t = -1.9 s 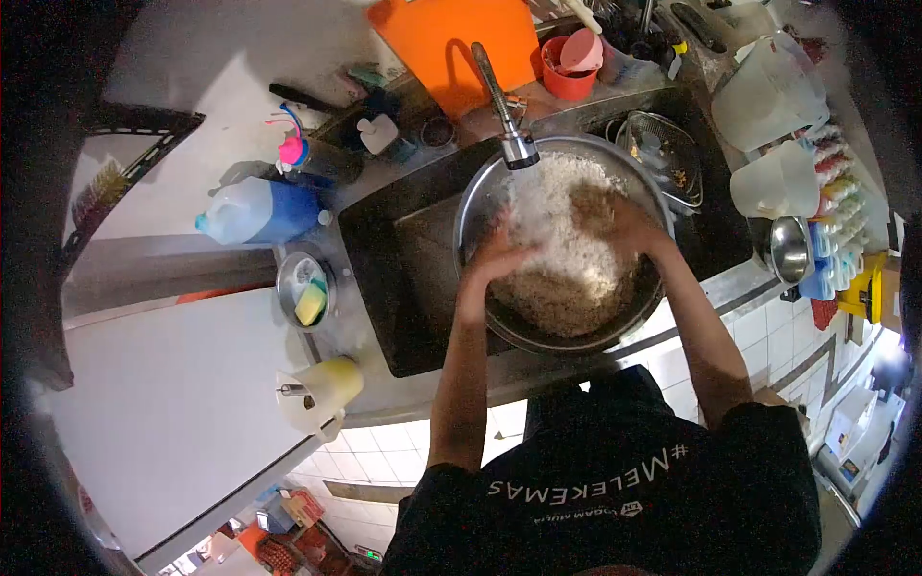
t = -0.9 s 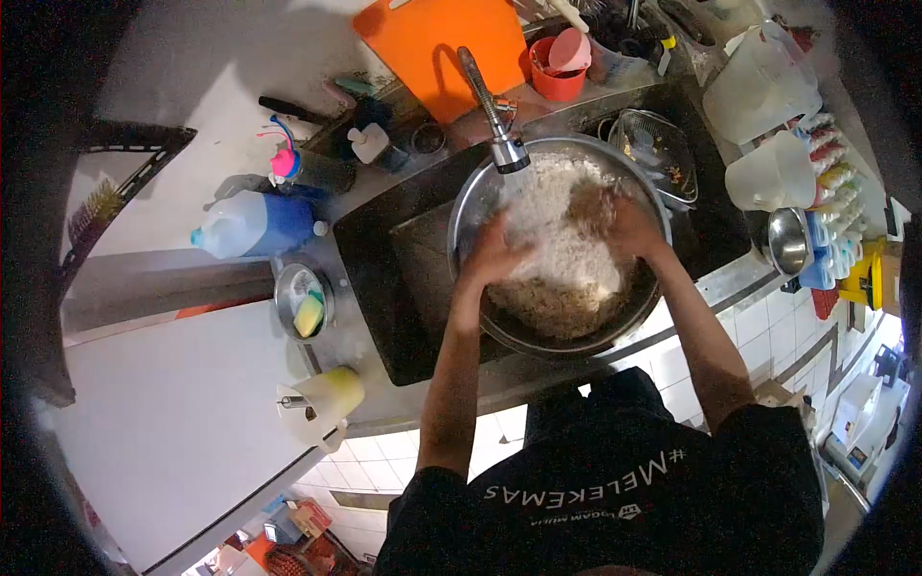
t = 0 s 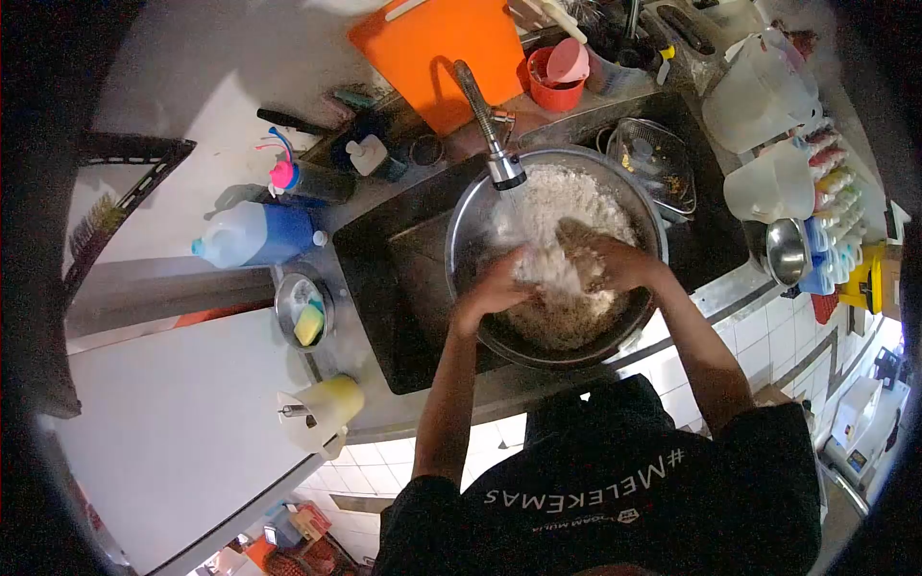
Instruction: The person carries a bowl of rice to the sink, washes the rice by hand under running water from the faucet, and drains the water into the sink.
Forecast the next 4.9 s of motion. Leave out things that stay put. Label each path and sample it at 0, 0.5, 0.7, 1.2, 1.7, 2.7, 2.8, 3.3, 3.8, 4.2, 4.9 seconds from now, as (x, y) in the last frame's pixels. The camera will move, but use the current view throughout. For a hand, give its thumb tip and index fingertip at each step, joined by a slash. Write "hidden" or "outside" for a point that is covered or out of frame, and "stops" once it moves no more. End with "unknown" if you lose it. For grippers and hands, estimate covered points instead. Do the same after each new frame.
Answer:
left hand: (535, 281)/(530, 236) (553, 293)/(545, 256) (538, 282)/(526, 254) (533, 233)/(510, 214) (530, 287)/(527, 246) (537, 293)/(530, 255) (535, 268)/(519, 231) (525, 248)/(499, 233) (536, 235)/(551, 227) (551, 288)/(519, 238) (522, 205)/(501, 189)
right hand: (581, 268)/(576, 218) (568, 294)/(563, 242) (587, 279)/(572, 236) (576, 227)/(579, 192) (582, 276)/(565, 239) (592, 295)/(574, 255) (588, 261)/(572, 222) (573, 250)/(598, 214) (556, 288)/(564, 245) (579, 254)/(576, 222) (556, 194)/(572, 170)

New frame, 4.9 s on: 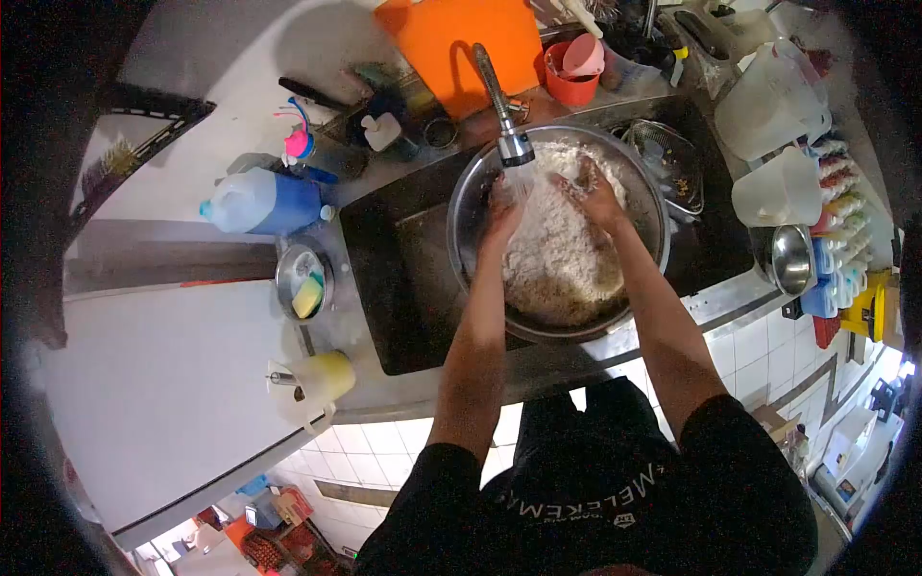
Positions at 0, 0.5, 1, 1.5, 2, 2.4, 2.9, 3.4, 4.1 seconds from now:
white rice: (560, 238) (557, 238) (562, 234) (561, 235) (555, 238) (545, 219) (542, 221) (568, 238) (566, 233)
left hand: (529, 190)/(510, 174) (538, 255)/(534, 221) (516, 191)/(495, 174) (543, 228)/(516, 196) (534, 203)/(526, 185) (560, 237)/(555, 205) (549, 212)/(540, 185) (561, 268)/(545, 222) (553, 213)/(543, 193)
right hand: (563, 180)/(581, 160) (593, 245)/(572, 209) (555, 177)/(550, 154) (573, 225)/(579, 191) (541, 213)/(558, 175) (546, 197)/(566, 184) (548, 202)/(587, 182) (578, 273)/(578, 225) (563, 241)/(572, 190)

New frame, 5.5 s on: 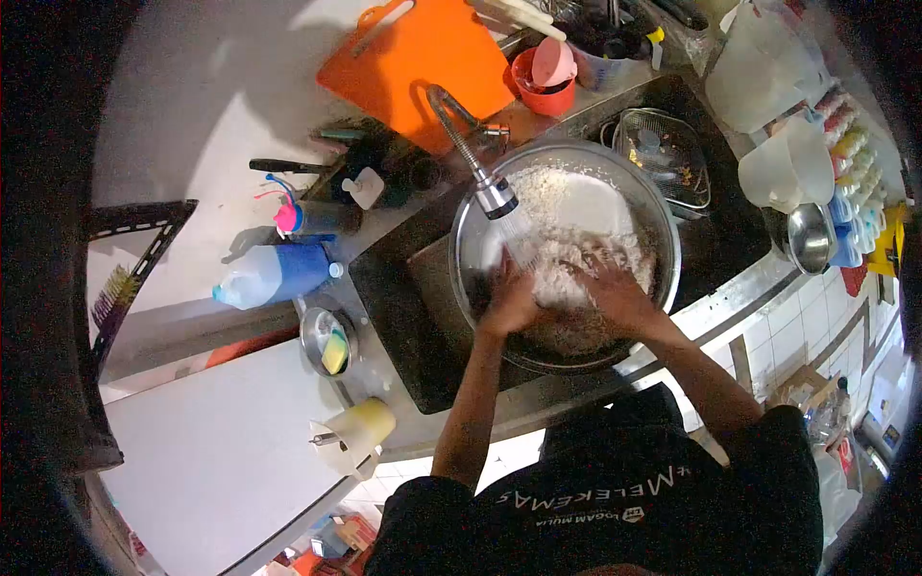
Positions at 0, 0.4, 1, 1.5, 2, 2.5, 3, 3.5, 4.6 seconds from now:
left hand: (556, 295)/(540, 250) (537, 270)/(519, 235) (528, 270)/(525, 239) (530, 244)/(509, 209) (532, 250)/(519, 226) (535, 224)/(514, 197) (582, 296)/(560, 258) (573, 325)/(553, 284) (559, 283)/(513, 255)
right hand: (584, 292)/(567, 256) (580, 262)/(576, 220) (596, 282)/(572, 242) (567, 231)/(574, 189) (589, 250)/(570, 210) (556, 211)/(561, 179) (515, 190)/(513, 181) (536, 260)/(516, 239) (603, 284)/(599, 261)

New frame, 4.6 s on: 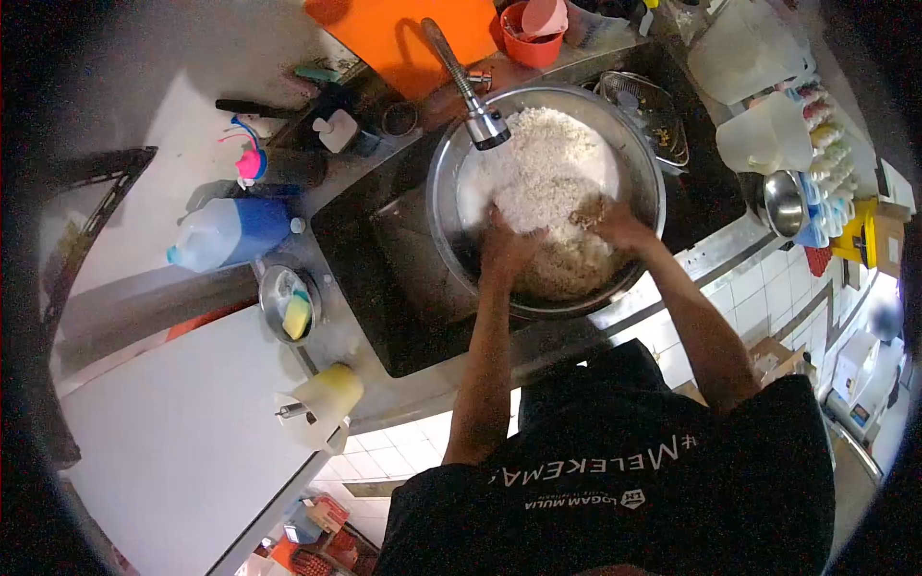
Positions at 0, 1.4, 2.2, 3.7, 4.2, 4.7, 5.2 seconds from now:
left hand: (543, 228)/(493, 200) (531, 188)/(499, 151) (520, 230)/(522, 180) (536, 231)/(534, 206) (526, 236)/(512, 192) (525, 232)/(516, 197) (512, 225)/(509, 195)
right hand: (587, 230)/(581, 208) (539, 176)/(541, 133) (581, 222)/(558, 179) (571, 233)/(555, 192) (583, 223)/(561, 180) (562, 231)/(550, 188) (564, 219)/(550, 175)

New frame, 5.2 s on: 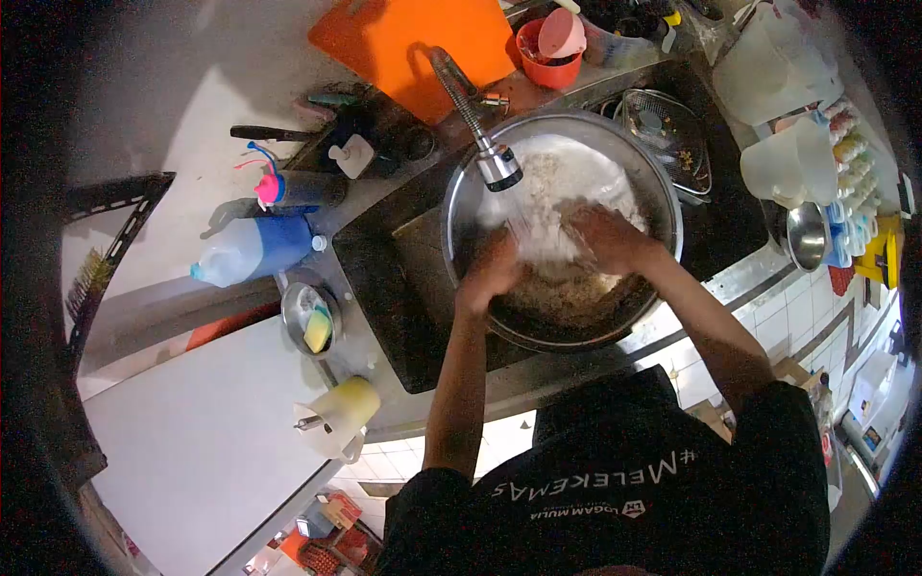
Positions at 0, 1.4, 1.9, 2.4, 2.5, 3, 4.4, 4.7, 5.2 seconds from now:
left hand: (526, 257)/(524, 227) (460, 261)/(461, 237) (456, 260)/(460, 236) (523, 164)/(542, 153) (521, 156)/(545, 151) (482, 182)/(526, 167) (449, 238)/(473, 216) (450, 248)/(469, 226) (459, 242)/(474, 219)
right hand: (579, 254)/(566, 210) (523, 159)/(488, 173) (524, 183)/(505, 180) (566, 235)/(573, 208) (575, 235)/(583, 210) (585, 224)/(584, 197) (494, 220)/(493, 209) (489, 206)/(492, 201) (541, 222)/(518, 217)

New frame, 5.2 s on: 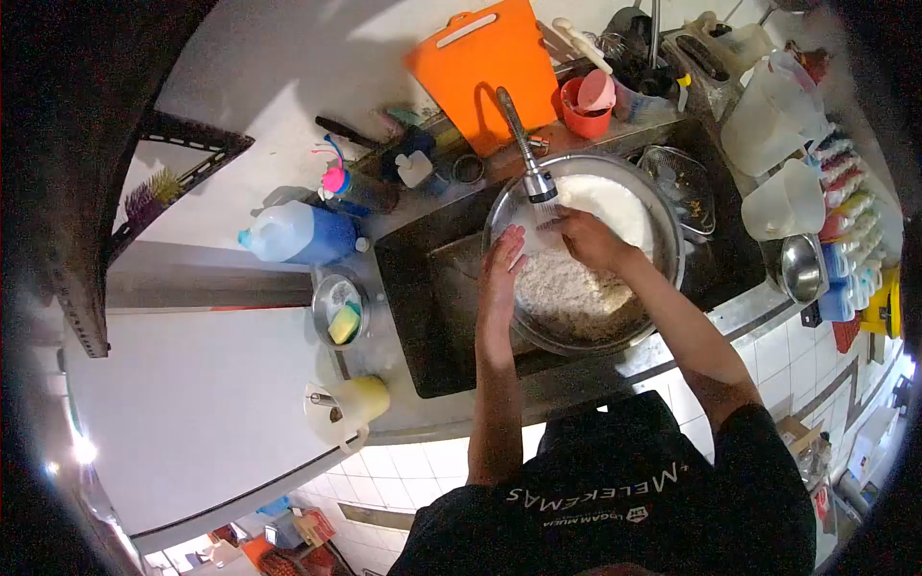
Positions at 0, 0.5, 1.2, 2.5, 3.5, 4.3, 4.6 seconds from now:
left hand: (503, 237)/(515, 227) (528, 199)/(566, 190) (578, 291)/(543, 230) (564, 261)/(533, 229) (567, 285)/(554, 240) (567, 263)/(527, 238) (561, 244)/(535, 239)
right hand: (568, 235)/(550, 229) (553, 238)/(548, 217) (607, 280)/(600, 238) (602, 246)/(602, 213) (617, 273)/(600, 241) (612, 258)/(633, 218) (607, 236)/(620, 234)

